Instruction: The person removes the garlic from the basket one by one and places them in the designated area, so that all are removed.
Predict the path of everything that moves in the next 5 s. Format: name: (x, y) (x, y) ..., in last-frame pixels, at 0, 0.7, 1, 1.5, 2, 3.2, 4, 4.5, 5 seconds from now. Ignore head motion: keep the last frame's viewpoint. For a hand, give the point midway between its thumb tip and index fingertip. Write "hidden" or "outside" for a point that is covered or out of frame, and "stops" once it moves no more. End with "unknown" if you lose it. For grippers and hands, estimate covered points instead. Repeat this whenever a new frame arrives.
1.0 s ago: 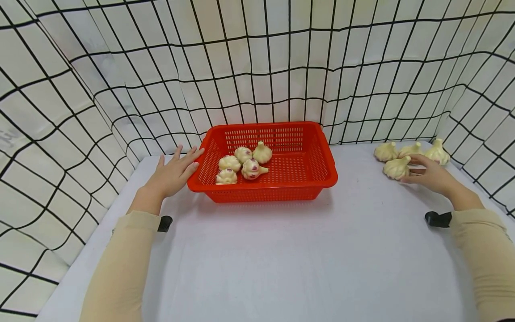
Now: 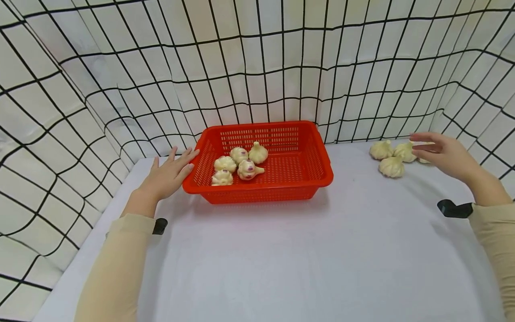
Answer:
right hand: (398, 145) (362, 132) (343, 130) (310, 125) (283, 121) (256, 137) (248, 153) (251, 158) (252, 158)

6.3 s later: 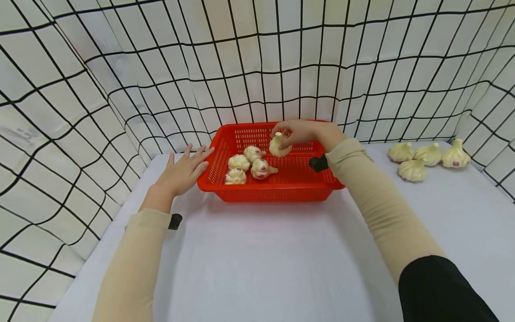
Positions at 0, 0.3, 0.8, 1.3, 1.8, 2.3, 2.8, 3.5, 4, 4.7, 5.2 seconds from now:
cream-white garlic bulb: (280, 146) (281, 146) (289, 148) (299, 149) (313, 150) (331, 151) (352, 151) (386, 153) (418, 153) (460, 156) (458, 162)
right hand: (265, 144) (267, 142) (275, 145) (285, 147) (300, 148) (319, 149) (339, 148) (374, 148) (405, 147) (449, 146) (449, 155)

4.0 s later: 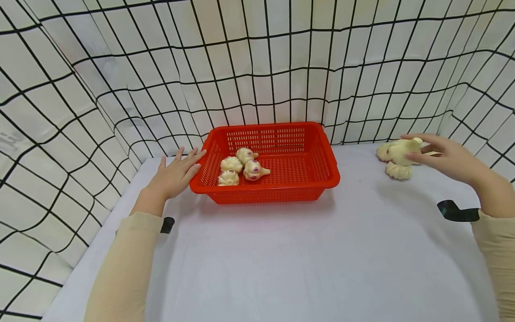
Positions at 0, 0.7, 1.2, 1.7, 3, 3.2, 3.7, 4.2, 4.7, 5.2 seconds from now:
cream-white garlic bulb: (403, 152) (441, 154) (440, 160) (436, 168) (424, 170) stops
right hand: (391, 146) (432, 145) (432, 154) (432, 163) (420, 163) (421, 163) (423, 164) (428, 156) (412, 140) (389, 131)

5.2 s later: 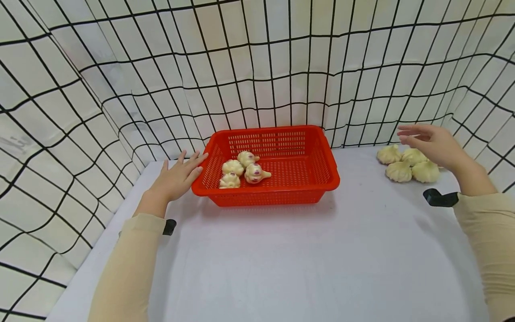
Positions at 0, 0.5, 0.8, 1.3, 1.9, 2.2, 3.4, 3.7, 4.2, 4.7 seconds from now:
purple-marked garlic bulb: (254, 174) (254, 174) (254, 174) (254, 174) (254, 174) (254, 174) (254, 173) (254, 173) (257, 171) (263, 164)
right hand: (388, 133) (355, 119) (331, 113) (298, 112) (266, 131) (254, 146) (242, 171) (242, 171) (244, 169) (251, 164)

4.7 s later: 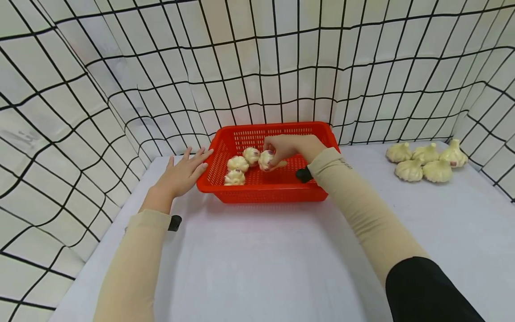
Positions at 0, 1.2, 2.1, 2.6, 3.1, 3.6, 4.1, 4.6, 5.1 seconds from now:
purple-marked garlic bulb: (269, 161) (281, 148) (301, 147) (316, 149) (336, 152) (364, 155) (392, 154) (425, 158) (457, 163)
right hand: (257, 161) (268, 150) (287, 149) (301, 152) (319, 156) (345, 157) (371, 156) (401, 158) (432, 159)

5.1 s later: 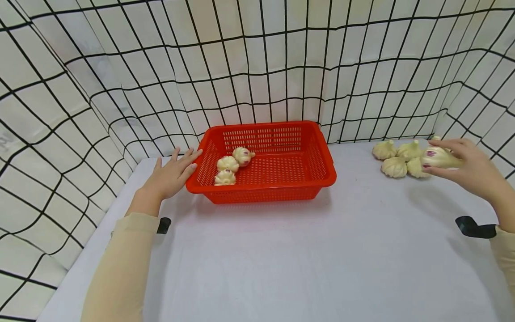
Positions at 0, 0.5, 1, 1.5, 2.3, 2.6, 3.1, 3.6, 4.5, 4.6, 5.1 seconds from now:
purple-marked garlic bulb: (438, 159) (453, 163) (461, 166) (453, 169) (450, 171) (449, 172) (448, 170) stops
right hand: (415, 156) (434, 159) (444, 162) (441, 165) (439, 166) (443, 166) (446, 163) (411, 150) (284, 142) (276, 142) (253, 133)

